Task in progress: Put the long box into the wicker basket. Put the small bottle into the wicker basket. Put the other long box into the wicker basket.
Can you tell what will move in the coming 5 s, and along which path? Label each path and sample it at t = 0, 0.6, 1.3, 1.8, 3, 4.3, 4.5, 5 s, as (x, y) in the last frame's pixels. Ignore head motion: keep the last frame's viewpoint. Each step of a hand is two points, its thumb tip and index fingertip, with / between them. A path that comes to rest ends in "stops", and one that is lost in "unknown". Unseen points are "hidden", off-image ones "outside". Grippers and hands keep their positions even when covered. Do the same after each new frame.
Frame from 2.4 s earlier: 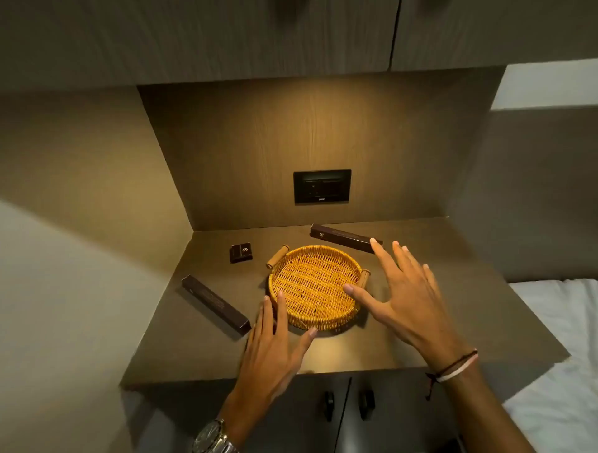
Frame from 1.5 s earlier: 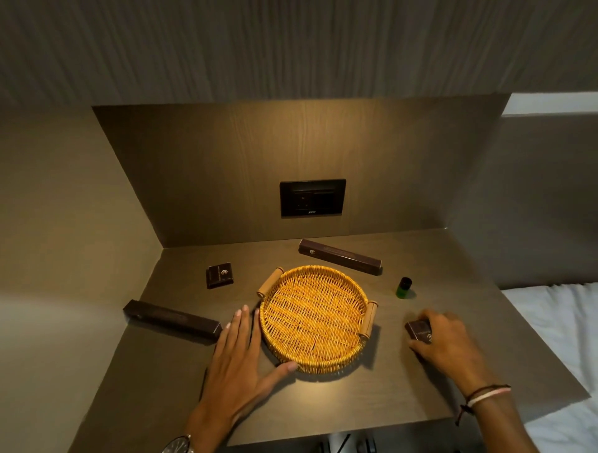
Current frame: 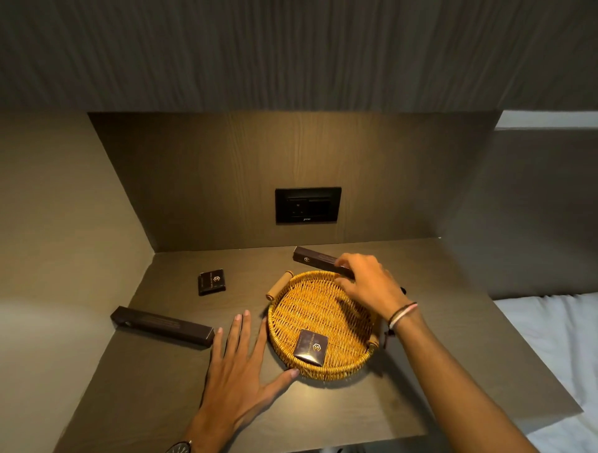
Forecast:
long brown box: (335, 264) (336, 251) (295, 297) (301, 286) stops
small green bottle with black cap: (399, 295) (399, 295) (399, 295) hidden (342, 282) stops
long brown box: (163, 327) (163, 327) (163, 327) (163, 327) (163, 327) (163, 327) (163, 326) (277, 301)
left hand: (295, 373)/(263, 314) (295, 370)/(263, 313) (296, 372)/(263, 312) (296, 372)/(263, 312) (297, 372)/(266, 311) (260, 340)/(253, 309) (197, 345)/(211, 311) (303, 284)/(297, 244)
right hand: (334, 280)/(335, 264) (348, 261)/(348, 249) (312, 277)/(299, 269) (332, 264)/(324, 239) (336, 286)/(348, 278) (373, 303)/(386, 278) stops

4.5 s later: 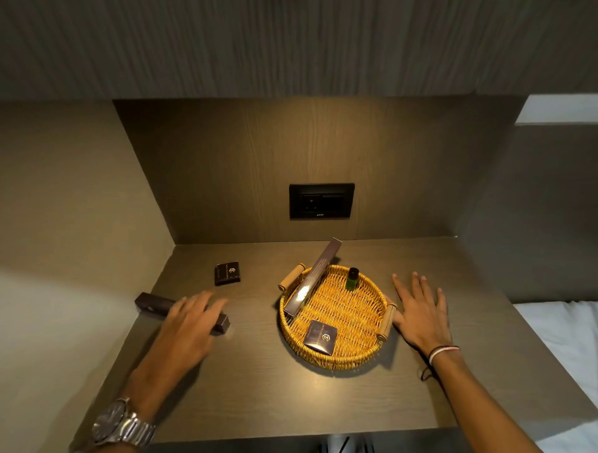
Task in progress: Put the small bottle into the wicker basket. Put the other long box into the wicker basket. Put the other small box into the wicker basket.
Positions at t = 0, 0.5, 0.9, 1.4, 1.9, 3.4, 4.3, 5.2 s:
long brown box: (181, 313) (290, 291) (359, 296) (373, 303) stops
small square brown box: (227, 273) (227, 273) (227, 273) (227, 273) (227, 273) (342, 311) (331, 318) (331, 318)
round wicker basket: (335, 316) (335, 316) (335, 316) (335, 316) (335, 316) (335, 316) (335, 316) (324, 323)
left hand: (212, 331)/(225, 300) (313, 274)/(309, 236) (378, 275)/(377, 243) (391, 284)/(380, 270) (344, 265)/(339, 252) (333, 313)/(347, 301) (308, 256)/(315, 251) (270, 291)/(272, 280)
right hand: (385, 299)/(399, 274) (384, 297)/(399, 274) (384, 298)/(398, 274) (391, 294)/(407, 275) (395, 294)/(409, 275) (395, 293)/(410, 275) (405, 291)/(414, 279) (367, 271)/(359, 266)

